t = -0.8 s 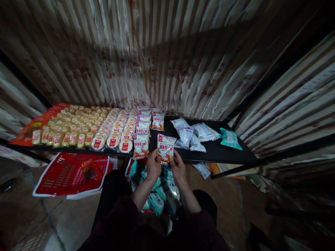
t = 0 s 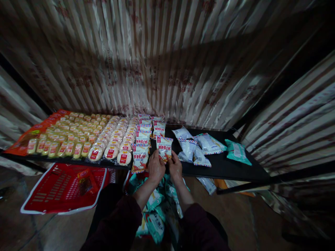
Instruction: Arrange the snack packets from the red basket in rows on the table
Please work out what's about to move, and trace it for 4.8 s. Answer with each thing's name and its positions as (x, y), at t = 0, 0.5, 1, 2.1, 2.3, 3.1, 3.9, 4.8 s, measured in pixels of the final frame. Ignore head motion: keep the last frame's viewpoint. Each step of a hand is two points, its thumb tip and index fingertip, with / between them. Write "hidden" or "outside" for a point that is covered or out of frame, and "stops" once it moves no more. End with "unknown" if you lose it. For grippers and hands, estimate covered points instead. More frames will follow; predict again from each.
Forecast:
white snack packet with striped edges and red lettering: (164, 149) (163, 143) (161, 138) (160, 137) (160, 136) (160, 137) (159, 137) (158, 142)
left hand: (159, 161)/(158, 149) (161, 156)/(158, 145) (160, 151)/(158, 140) (158, 150)/(157, 140) (160, 148)/(158, 137) (159, 147)/(157, 136) (159, 146)/(160, 137) (174, 159)/(174, 151)
right hand: (168, 157)/(170, 150) (167, 151)/(168, 144) (166, 146)/(166, 140) (164, 136)/(168, 134) (163, 134)/(168, 132) (162, 134)/(168, 131) (163, 137)/(166, 135) (180, 154)/(181, 147)

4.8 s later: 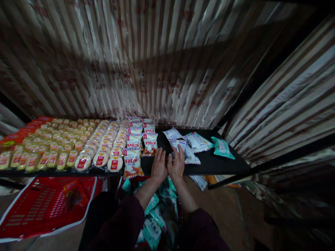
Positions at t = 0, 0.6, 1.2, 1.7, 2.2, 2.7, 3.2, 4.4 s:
white snack packet with striped edges and red lettering: (178, 146) (176, 148) (171, 158) (169, 168) (167, 176) (168, 176) (165, 178) (160, 177)
left hand: (165, 160)/(165, 152) (172, 164)/(169, 154) (165, 175)/(163, 162) (162, 181)/(163, 173) (166, 179)/(166, 177) (166, 181)/(162, 175) (164, 180)/(159, 175) (158, 176)/(153, 171)
right hand: (171, 155)/(171, 147) (175, 157)/(180, 150) (172, 165)/(178, 158) unknown

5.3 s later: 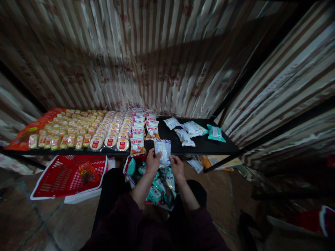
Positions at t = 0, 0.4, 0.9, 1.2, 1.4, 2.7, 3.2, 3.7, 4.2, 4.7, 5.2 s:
white snack packet with striped edges and red lettering: (163, 152) (163, 152) (163, 152) (164, 151) (167, 151) (169, 155) (167, 156) (164, 158) (165, 158) (164, 155) (161, 146)
left hand: (161, 152)/(158, 149) (162, 153)/(158, 149) (162, 152)/(158, 149) (161, 152)/(161, 149) (160, 151)/(164, 150) (165, 156)/(163, 153) (162, 151)/(160, 150) (162, 151)/(159, 151) (161, 152)/(160, 150) (165, 154)/(162, 154) (160, 147)/(158, 145)
right hand: (170, 156)/(168, 156) (168, 156)/(170, 152) (170, 157)/(168, 152) (169, 156)/(171, 151) (168, 157)/(170, 151) (172, 160)/(171, 155) (171, 159)/(170, 153) (168, 161)/(167, 155) (169, 157)/(166, 153) (169, 152)/(166, 151) (167, 152)/(165, 149)

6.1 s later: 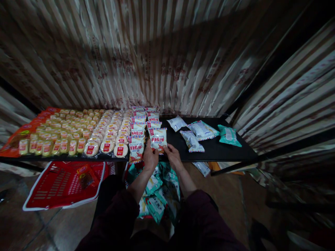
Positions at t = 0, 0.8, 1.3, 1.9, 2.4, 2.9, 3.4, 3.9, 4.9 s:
left hand: (157, 150)/(151, 139) (153, 150)/(150, 138) (155, 151)/(151, 139) (156, 152)/(154, 140) (155, 152)/(154, 142) (154, 153)/(154, 143) (156, 155)/(155, 144) (158, 160)/(157, 150) (168, 219)/(167, 199)

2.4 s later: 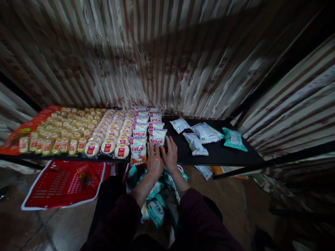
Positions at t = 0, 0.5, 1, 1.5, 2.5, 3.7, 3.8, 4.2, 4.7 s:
white snack packet with striped edges: (195, 144) (195, 144) (195, 144) (195, 144) (195, 144) (195, 144) (195, 144) (189, 141) (187, 142)
left hand: (158, 155)/(157, 143) (156, 156)/(157, 145) (159, 157)/(158, 146) (160, 163)/(159, 152) (170, 225)/(168, 204) (160, 219)/(161, 200) (162, 224)/(162, 202) (175, 190)/(175, 177) (192, 153)/(189, 142)
right hand: (163, 146)/(166, 137) (160, 145)/(159, 136) (162, 148)/(161, 139) (163, 154)/(162, 145) (169, 202)/(167, 194) (184, 178)/(184, 169) (190, 165)/(195, 155) (185, 150)/(191, 142) (204, 139)/(207, 133)

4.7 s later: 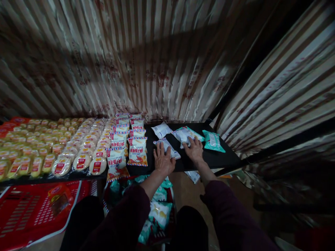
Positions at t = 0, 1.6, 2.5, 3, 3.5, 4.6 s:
white snack packet with striped edges and red lettering: (186, 137) (164, 183) (141, 191) (135, 195) stops
left hand: (173, 160)/(170, 148) (164, 197)/(164, 179) (144, 208)/(144, 188) (130, 204)/(132, 192) (135, 205)/(135, 195) (131, 201)/(133, 193)
right hand: (184, 143)/(187, 138) (173, 178)/(165, 174) (148, 196)/(147, 181) (136, 203)/(142, 184) (137, 204)/(144, 184) (135, 209)/(144, 184)

